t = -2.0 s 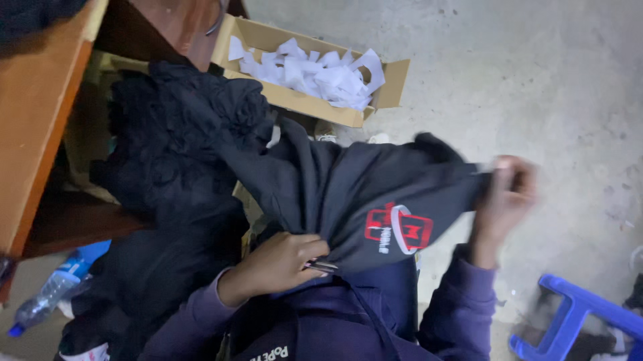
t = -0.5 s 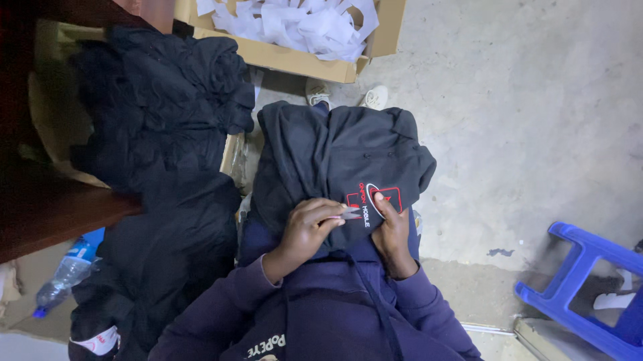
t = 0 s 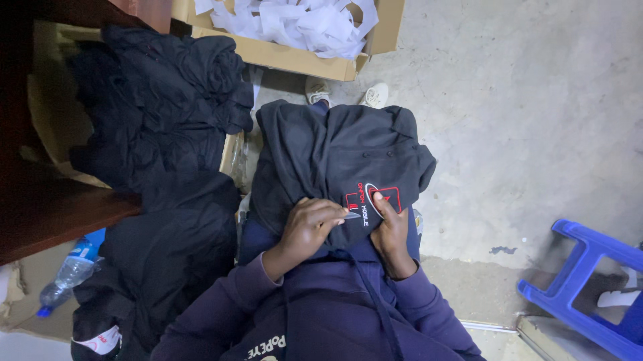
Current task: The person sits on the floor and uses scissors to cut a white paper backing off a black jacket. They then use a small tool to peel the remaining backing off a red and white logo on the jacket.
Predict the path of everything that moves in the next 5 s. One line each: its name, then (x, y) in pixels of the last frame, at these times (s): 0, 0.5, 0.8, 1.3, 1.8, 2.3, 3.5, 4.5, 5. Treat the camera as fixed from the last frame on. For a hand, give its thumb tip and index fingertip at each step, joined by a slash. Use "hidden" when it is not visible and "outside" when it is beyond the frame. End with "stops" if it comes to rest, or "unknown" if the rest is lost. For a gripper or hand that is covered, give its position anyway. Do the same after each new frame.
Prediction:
small thread snips: (347, 215) (343, 209) (343, 207) (343, 201) (349, 218) (347, 214) (349, 203) (345, 198) (341, 200)
black polo shirt with logo: (340, 173) (340, 173) (340, 174) (344, 172) (344, 174) (344, 175) (328, 178) (331, 177) (326, 181)
left hand: (345, 225)/(349, 220) (343, 221)/(346, 213) (339, 217)/(344, 212) (343, 213)/(344, 208) (346, 230)/(349, 222) (345, 225)/(348, 220) (355, 218)/(351, 203) (351, 211)/(347, 197) (349, 208)/(346, 196)
right hand: (378, 199)/(384, 192) (378, 200)/(386, 192) (376, 200)/(385, 192) (375, 203)/(383, 195) (381, 198)/(385, 195) (378, 199)/(385, 192) (400, 202)/(402, 187) (394, 204)/(393, 189) (392, 202)/(384, 187)

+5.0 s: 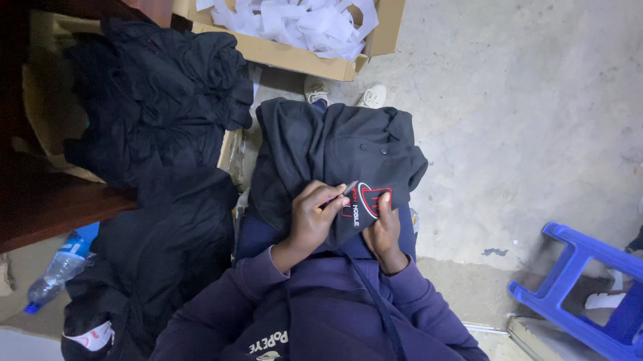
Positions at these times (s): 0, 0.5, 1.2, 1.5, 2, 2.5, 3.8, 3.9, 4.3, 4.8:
small thread snips: (342, 195) (362, 214) (363, 213) (360, 207) (265, 139) (164, 97) hidden hidden (298, 223) (297, 195)
black polo shirt with logo: (336, 166) (345, 166) (341, 166) (341, 166) (344, 176) (333, 131) stops
black polo shirt with logo: hidden hidden hidden hidden hidden (162, 78) (314, 197) (324, 190) (319, 192) (319, 191)
left hand: (350, 203)/(347, 191) (361, 229)/(364, 218) (360, 225)/(365, 219) (358, 220)/(361, 213) (278, 152)/(269, 140) (186, 90)/(179, 103) (303, 240)/(279, 249) (302, 239)/(281, 248) (303, 244)/(297, 241) (292, 208)/(295, 192)
right hand: (391, 199)/(383, 184) (406, 205)/(385, 198) (400, 204)/(382, 201) (401, 197)/(378, 202) (383, 236)/(386, 233) (379, 188)/(379, 215) (371, 200)/(371, 183) (388, 207)/(385, 193) (360, 231)/(355, 225) (371, 216)/(367, 205)

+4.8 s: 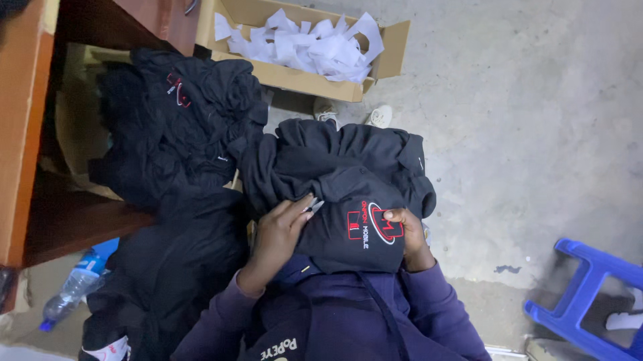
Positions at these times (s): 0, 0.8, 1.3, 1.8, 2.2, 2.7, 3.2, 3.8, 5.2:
small thread snips: (313, 206) (339, 221) (339, 219) (345, 213) (346, 235) (345, 233) (349, 222) (350, 223) (359, 238)
left hand: (309, 218)/(312, 202) (341, 235)/(343, 219) (340, 229)/(342, 222) (345, 224)/(346, 216) (347, 246)/(348, 234) (346, 243)/(349, 239) (349, 234)/(352, 224) (349, 234)/(351, 226) (362, 252)/(362, 238)
right hand: (383, 228)/(379, 218) (379, 226)/(376, 219) (380, 225)/(379, 217) (378, 230)/(374, 214) (379, 222)/(377, 210) (376, 217)/(375, 210) (379, 221)/(379, 212) (379, 219)/(380, 211) (382, 215)/(386, 213)

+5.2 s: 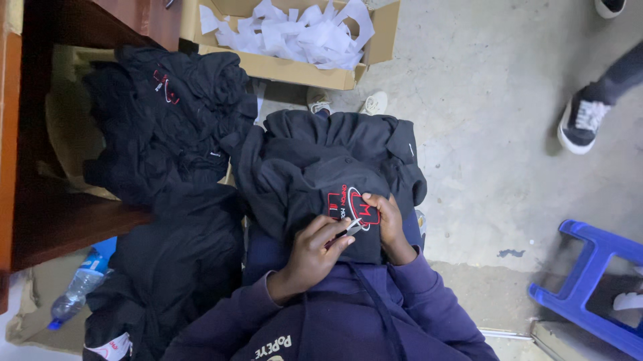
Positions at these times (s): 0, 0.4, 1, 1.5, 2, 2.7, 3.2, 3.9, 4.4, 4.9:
small thread snips: (350, 229) (350, 227) (348, 225) (348, 222) (342, 209) (339, 202) (339, 205) (314, 223) hidden hidden
black polo shirt with logo: (321, 191) (321, 192) (323, 193) (323, 191) (322, 190) (322, 187) (321, 188) (351, 181) (354, 164) (374, 166)
black polo shirt with logo: hidden hidden hidden hidden hidden hidden hidden hidden (165, 177) (233, 169)
left hand: (354, 242)/(353, 228) (354, 241)/(356, 233) (351, 237)/(352, 230) (350, 235)/(352, 225) (347, 224)/(342, 210) (343, 217)/(340, 204) (342, 218)/(342, 207) (337, 233)/(348, 218) (189, 172)/(175, 164) (299, 224)/(312, 224)
right hand: (377, 203)/(382, 201) (378, 204)/(384, 204) (376, 209)/(381, 207) (374, 208)/(379, 206) (372, 213)/(377, 209) (372, 212)/(379, 208) (371, 216)/(377, 208) (437, 165)/(429, 161) (449, 168)/(452, 171) (364, 150)/(339, 161)

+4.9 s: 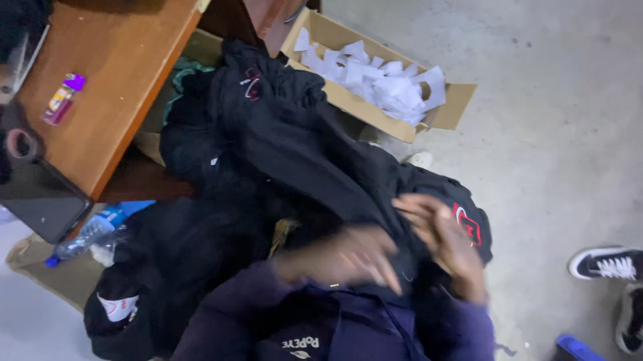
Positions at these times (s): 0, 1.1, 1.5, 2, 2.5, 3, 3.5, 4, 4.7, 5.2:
small thread snips: hidden hidden hidden hidden (409, 309) (366, 242) (387, 245) (389, 249) (394, 240) (388, 257)
black polo shirt with logo: (327, 180) (383, 192) (383, 187) (414, 181) (392, 208) (375, 216) (385, 217) (386, 217) (385, 215) (381, 216)
left hand: (371, 250)/(382, 255) (332, 152)/(342, 122) (361, 155)/(378, 134) (322, 194)/(325, 167) (407, 313)/(421, 313) (378, 265)/(383, 246) (382, 260)/(389, 245) (383, 257)/(387, 254) (388, 253)/(392, 246) (382, 266)/(390, 257)
right hand: (445, 205)/(412, 205) (448, 234)/(429, 233) (443, 249)/(445, 264) (525, 190)/(538, 181) (445, 256)/(433, 259) (417, 262)/(410, 250) (419, 255)/(409, 244) (423, 253)/(412, 244) (418, 257)/(410, 249) (416, 251)/(410, 241)

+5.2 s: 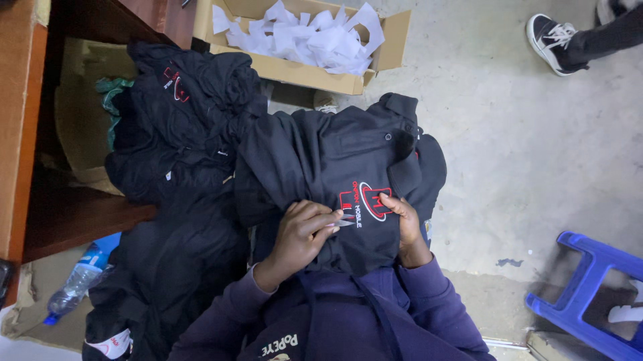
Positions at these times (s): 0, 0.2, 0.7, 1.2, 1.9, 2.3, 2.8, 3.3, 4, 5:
small thread snips: (342, 221) (341, 221) (342, 209) (343, 206) (356, 206) (344, 198) (347, 199) (361, 225) (367, 225) (308, 166)
black polo shirt with logo: (334, 180) (334, 181) (334, 181) (336, 180) (335, 180) (337, 179) (336, 180) (338, 174) (338, 175) (361, 184)
left hand: (339, 231)/(343, 221) (340, 231)/(343, 224) (340, 221)/(344, 212) (346, 219)/(346, 206) (355, 220)/(356, 209) (348, 211)/(345, 200) (351, 211)/(348, 203) (360, 239)/(362, 226) (365, 237)/(368, 230) (303, 175)/(313, 157)
right hand: (382, 203)/(377, 195) (385, 203)/(381, 194) (381, 209)/(380, 202) (376, 216)/(376, 205) (385, 213)/(383, 206) (381, 220)/(380, 201) (380, 219)/(378, 203) (396, 193)/(381, 206) (391, 193)/(377, 209) (430, 217)/(448, 231)

